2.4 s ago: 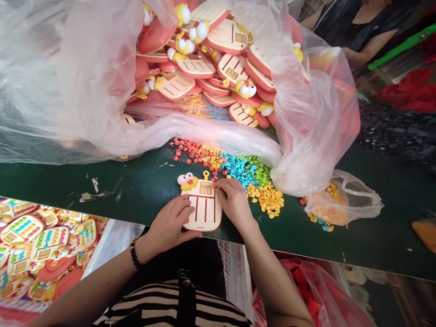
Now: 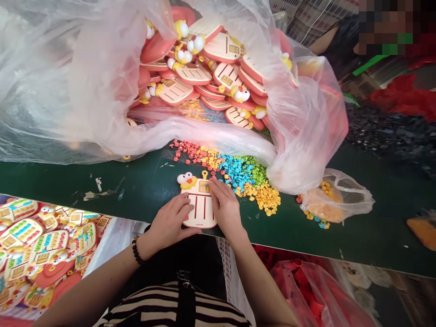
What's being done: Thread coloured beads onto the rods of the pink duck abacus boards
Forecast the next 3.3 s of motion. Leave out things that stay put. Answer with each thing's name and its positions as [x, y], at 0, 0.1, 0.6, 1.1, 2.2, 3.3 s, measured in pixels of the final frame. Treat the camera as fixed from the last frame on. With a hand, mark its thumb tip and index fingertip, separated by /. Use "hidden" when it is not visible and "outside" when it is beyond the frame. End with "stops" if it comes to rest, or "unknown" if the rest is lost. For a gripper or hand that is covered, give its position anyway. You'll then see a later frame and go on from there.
left hand: [199, 229]/[194, 210] [199, 228]/[194, 210] [202, 231]/[197, 206] [221, 228]/[216, 194] [202, 224]/[194, 195] [206, 232]/[201, 194]
right hand: [214, 193]/[206, 181] [212, 196]/[203, 185] [227, 180]/[217, 175] [225, 176]/[220, 174] [210, 205]/[203, 188] [209, 197]/[207, 188]

